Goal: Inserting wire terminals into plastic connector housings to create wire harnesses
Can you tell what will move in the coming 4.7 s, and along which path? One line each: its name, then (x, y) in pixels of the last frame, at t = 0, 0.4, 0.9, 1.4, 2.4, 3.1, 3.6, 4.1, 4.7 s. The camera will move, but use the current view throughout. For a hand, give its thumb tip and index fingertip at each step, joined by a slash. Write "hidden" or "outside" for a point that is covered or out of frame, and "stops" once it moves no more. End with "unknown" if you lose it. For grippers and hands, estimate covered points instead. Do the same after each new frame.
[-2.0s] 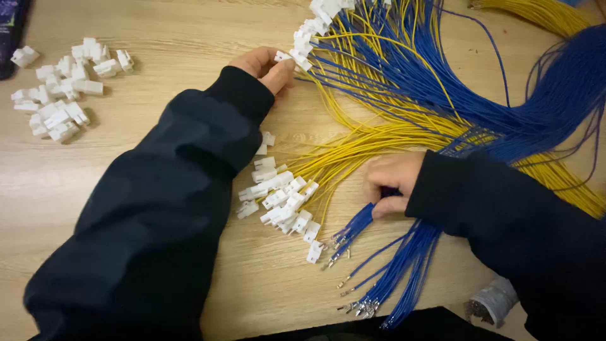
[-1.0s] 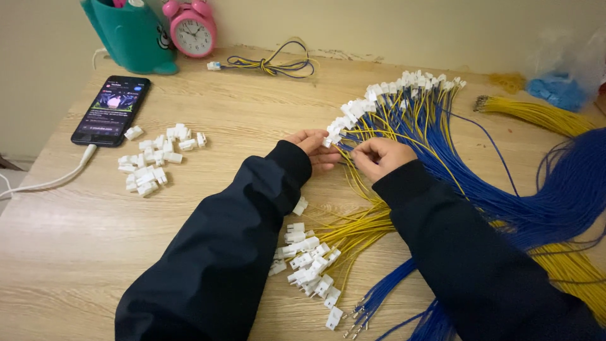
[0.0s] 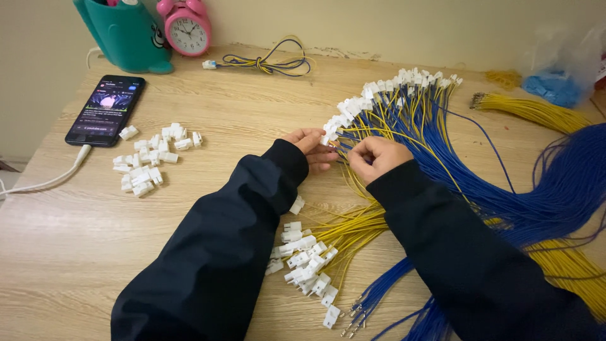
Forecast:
white connector with yellow wire: (327, 139) (329, 140) (326, 143) (328, 146) (314, 155) (314, 155) (314, 155) (314, 155) hidden
blue wire with metal terminal: (345, 153) (342, 153) (338, 152) (337, 155) (339, 164) (339, 164) (339, 164) hidden hidden
white connector with yellow wire: (297, 205) (297, 205) (297, 205) (297, 205) hidden (300, 218) (300, 182) (302, 170) (306, 156)
left hand: (319, 134)/(324, 133) (321, 137)/(324, 136) (320, 137)/(322, 135) (324, 143)/(324, 139) (318, 209)/(309, 187) (307, 227)/(305, 219) (309, 253)/(309, 236) (304, 178)/(300, 169) (316, 156)/(315, 151)
right hand: (351, 158)/(356, 160) (347, 157)/(351, 160) (344, 155)/(346, 158) (345, 155)/(345, 156) (338, 224)/(339, 216) (339, 228)/(337, 217) (332, 197)/(331, 191) (334, 194)/(342, 190) (339, 284)/(314, 235)

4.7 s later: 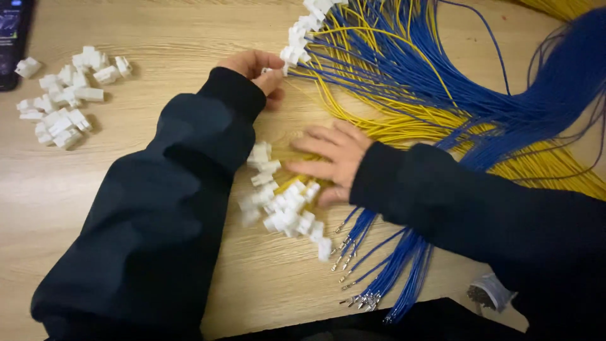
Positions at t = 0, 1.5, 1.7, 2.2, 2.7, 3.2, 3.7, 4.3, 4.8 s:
white connector with yellow wire: (268, 72) (289, 55) (289, 55) (286, 56) (285, 58) (285, 56) (288, 58) stops
blue wire with metal terminal: hidden (346, 111) (316, 59) (307, 64) (308, 73) (307, 72) (304, 68) (306, 71) (318, 70)
left hand: (282, 71)/(280, 66) (283, 51)/(284, 41) (280, 50)/(284, 42) (279, 49)/(285, 41) (279, 51)/(285, 44) (278, 50)/(285, 43) (281, 52)/(286, 44) (288, 59)/(289, 49) (282, 52)/(279, 38)
right hand: (322, 211)/(289, 165) (349, 114)/(350, 108) (321, 56)/(323, 46) (311, 65)/(313, 68) (314, 68)/(317, 72) (312, 65)/(316, 71) (309, 65)/(310, 71) (310, 59)/(312, 62) (288, 123)/(298, 117)

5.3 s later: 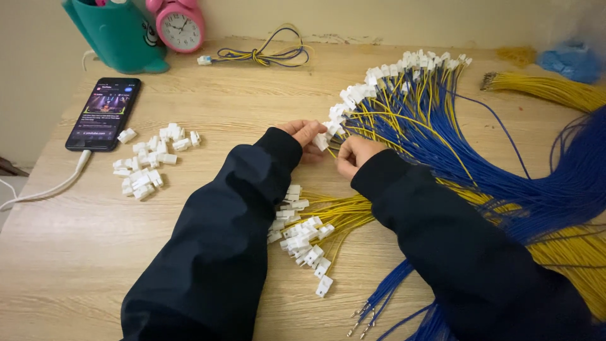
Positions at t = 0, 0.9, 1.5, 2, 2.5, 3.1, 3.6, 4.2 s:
blue wire with metal terminal: hidden hidden (392, 268) (392, 231) (349, 151) (346, 152) (345, 156) (344, 158)
left hand: (320, 123)/(324, 128) (325, 130)/(329, 131) (324, 131)/(330, 131) (324, 131)/(329, 128) (326, 136)/(330, 131) (323, 134)/(329, 133) stops
right hand: (337, 167)/(344, 165) (398, 277)/(396, 270) (400, 269)/(407, 259) (402, 235)/(402, 229) (358, 157)/(359, 154) (352, 159)/(355, 159) (352, 160)/(358, 165) (339, 158)/(345, 164)

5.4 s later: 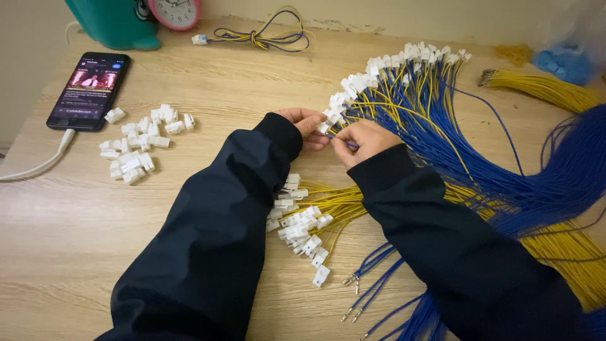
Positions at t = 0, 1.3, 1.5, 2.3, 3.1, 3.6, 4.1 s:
right hand: (338, 138)/(342, 143) (339, 136)/(340, 142) (342, 136)/(346, 142) (340, 140)/(343, 146) (337, 137)/(340, 141) (332, 137)/(336, 140) (318, 186)/(325, 178)

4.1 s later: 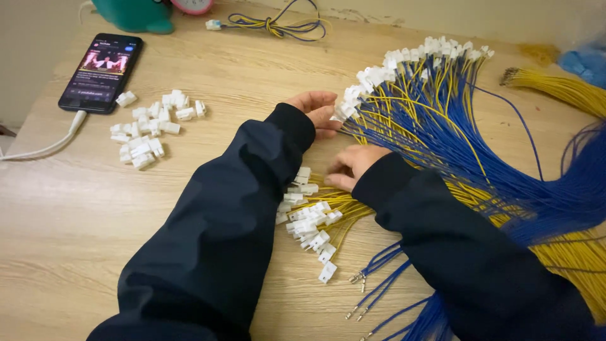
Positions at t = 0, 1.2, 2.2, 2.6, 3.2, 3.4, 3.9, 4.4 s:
blue wire with metal terminal: hidden hidden (373, 256) (379, 260) (379, 228) (376, 170) (351, 128) (353, 127)
right hand: (327, 179)/(334, 171) (349, 138)/(354, 135) (374, 244)/(378, 243) (376, 249)/(382, 246) (387, 228)/(387, 225) (383, 174)/(385, 169) (358, 128)/(361, 127) (359, 127)/(363, 127)

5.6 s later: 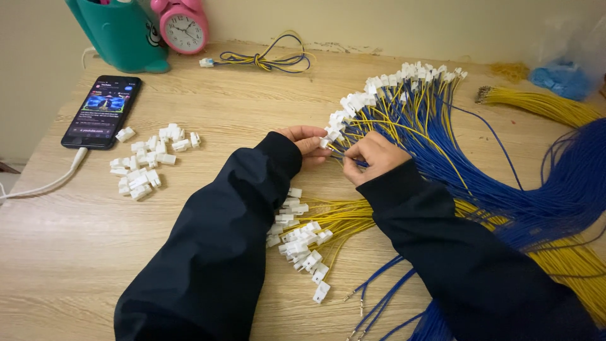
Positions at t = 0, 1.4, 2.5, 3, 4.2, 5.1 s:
white connector with yellow wire: hidden hidden (299, 196) (302, 179) (324, 140) (324, 138)
blue wire with metal terminal: (379, 273) (379, 273) (379, 273) (379, 273) (379, 273) (370, 215)
right hand: (346, 156)/(350, 157) (343, 152)/(346, 154) (326, 202)/(332, 196) (329, 191)/(334, 185) (358, 172)/(356, 173) (375, 218)/(379, 214)

